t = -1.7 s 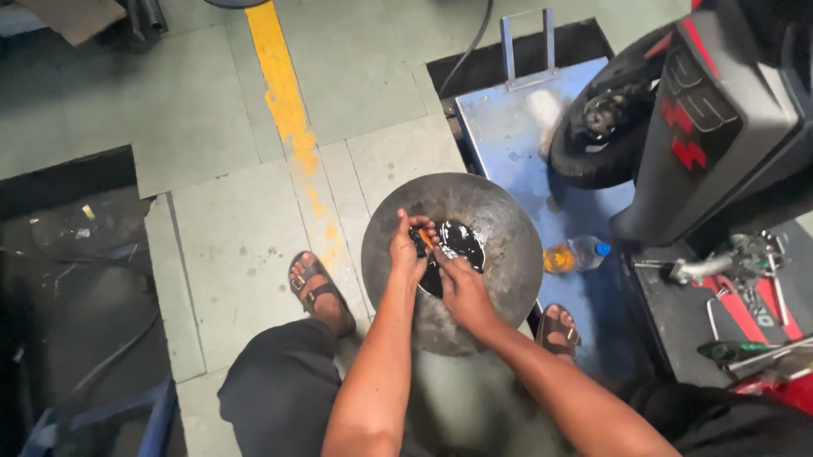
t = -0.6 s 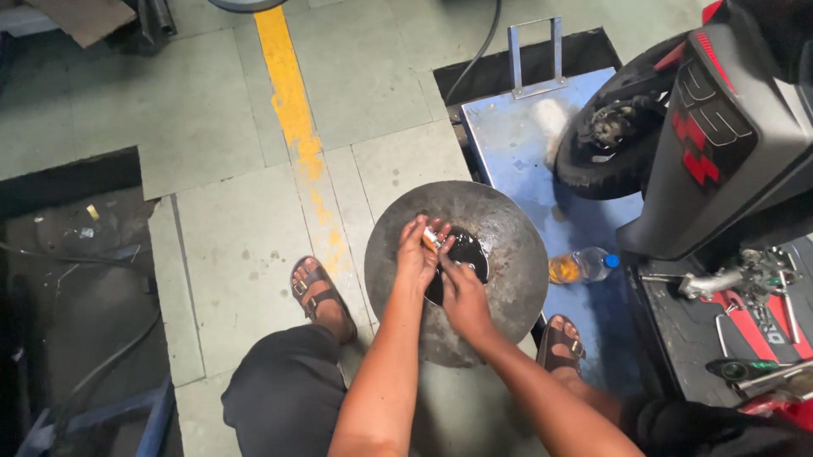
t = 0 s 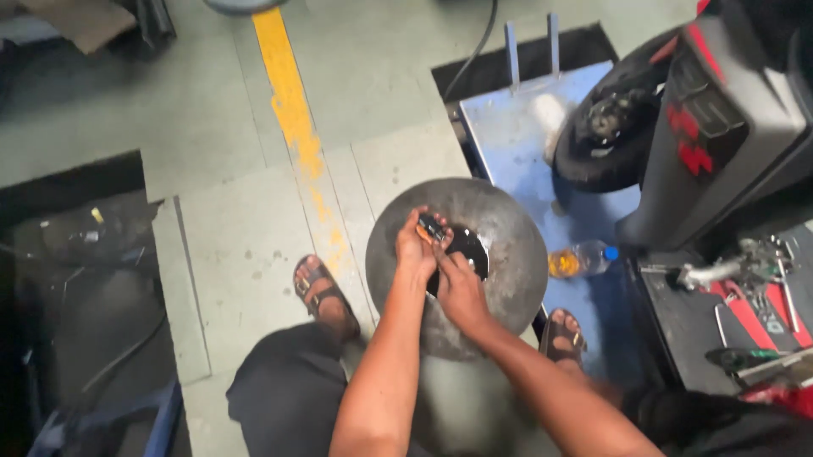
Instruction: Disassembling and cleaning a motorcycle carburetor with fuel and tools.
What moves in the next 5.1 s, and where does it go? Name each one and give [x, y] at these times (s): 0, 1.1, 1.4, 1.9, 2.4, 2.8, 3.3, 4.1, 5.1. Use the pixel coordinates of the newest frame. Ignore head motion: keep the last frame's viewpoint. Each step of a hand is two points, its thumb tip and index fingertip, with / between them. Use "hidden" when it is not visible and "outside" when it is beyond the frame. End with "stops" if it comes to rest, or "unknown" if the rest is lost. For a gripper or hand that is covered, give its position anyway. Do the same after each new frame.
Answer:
small black carburetor part: [431, 227] [417, 224] [431, 226] [436, 221] [434, 225] [446, 238] [428, 229] [423, 236] [416, 229]
orange toothbrush: [433, 245] [456, 235] [455, 240] [451, 235] [446, 246] [454, 236] [449, 250] [442, 240] [434, 253]
left hand: [413, 212]/[425, 210] [440, 217]/[414, 217] [422, 210]/[414, 205] [428, 206]/[430, 205] [421, 210]/[424, 213] [438, 221]/[441, 221] [416, 217]/[418, 215] [414, 217]/[436, 213] [400, 213]/[424, 219]
right hand: [444, 276]/[436, 251] [465, 261]/[460, 235] [460, 265]/[461, 242] [458, 264]/[457, 237] [453, 272]/[447, 245] [460, 262]/[453, 237] [462, 280]/[457, 250] [448, 262]/[444, 243] [448, 277]/[438, 249]

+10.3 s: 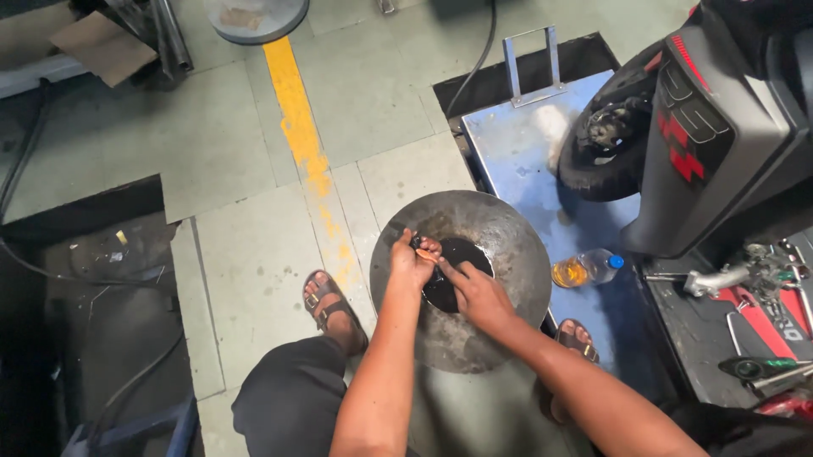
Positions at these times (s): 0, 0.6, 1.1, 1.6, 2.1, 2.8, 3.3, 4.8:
small black carburetor part: [417, 242] [417, 247] [423, 244] [426, 253] [431, 250] [439, 252] [433, 262] [448, 255]
orange toothbrush: [434, 260] [484, 258] [433, 247] [493, 267] [474, 284] [474, 284] [474, 284] hidden
plastic fuel bottle with blue cap: [586, 268] [586, 268] [586, 268] [586, 268] [586, 268] [595, 294] outside [497, 356]
left hand: [406, 229]/[418, 236] [410, 227]/[416, 232] [409, 231]/[420, 222] [427, 230]/[422, 229] [423, 231]/[426, 233] [429, 229]/[436, 233] [431, 242]/[434, 244] [469, 263]/[464, 247]
right hand: [459, 290]/[440, 259] [492, 277]/[488, 259] [445, 272]/[436, 247] [497, 280]/[503, 271] [565, 276]/[614, 288] [589, 291]/[608, 272] outside [478, 302]/[480, 326]

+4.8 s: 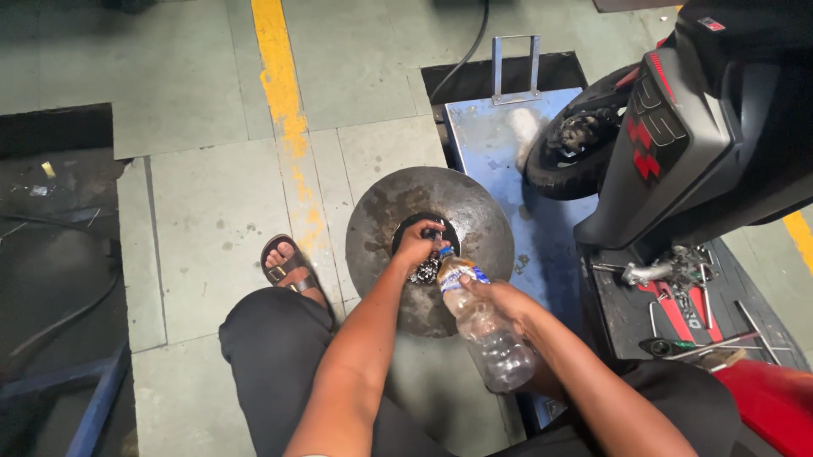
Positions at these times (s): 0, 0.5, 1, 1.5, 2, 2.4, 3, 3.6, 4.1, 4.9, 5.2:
small black carburetor part: [429, 235] [439, 232] [445, 232] [445, 230] [439, 237] [442, 235] [442, 237] [446, 231] [455, 226] [444, 223] [442, 229]
plastic fuel bottle with blue cap: [484, 320] [483, 318] [483, 315] [482, 315] [480, 320] [481, 323] [485, 321] [491, 312] stops
left hand: [448, 245]/[444, 230] [449, 242]/[453, 218] [449, 244]/[458, 220] [451, 243]/[457, 218] [445, 220]/[445, 235] [439, 220]/[445, 217] [443, 215]/[453, 221] [453, 243]/[466, 227] [456, 232]/[471, 215] [442, 201]/[449, 202] [453, 212]/[449, 212]
right hand: [463, 276]/[460, 299] [463, 274]/[457, 292] [466, 271]/[461, 288] [466, 272]/[461, 288] [461, 279]/[457, 293] [460, 282]/[461, 288] [466, 281]/[470, 286] [472, 275]/[480, 279] stops

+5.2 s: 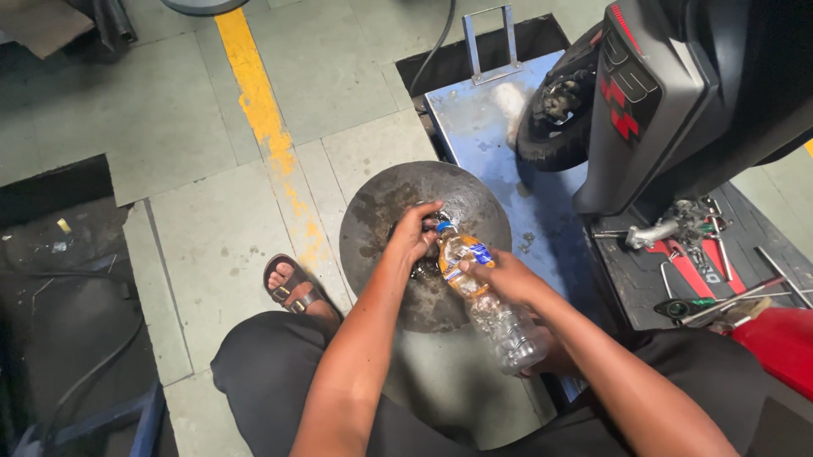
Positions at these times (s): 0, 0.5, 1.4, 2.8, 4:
small black carburetor part: [431, 222] [435, 217] [438, 205] [443, 220] [430, 207]
plastic fuel bottle with blue cap: [489, 300] [495, 301] [500, 294] [496, 306] [542, 247]
left hand: [439, 203]/[435, 204] [433, 199]/[437, 189] [437, 226]/[447, 184] [450, 220]/[452, 206] [439, 217]/[437, 203]
right hand: [463, 264]/[469, 264] [466, 265]/[475, 266] [473, 261]/[487, 260] [463, 277]/[485, 267] [535, 248]/[561, 227]

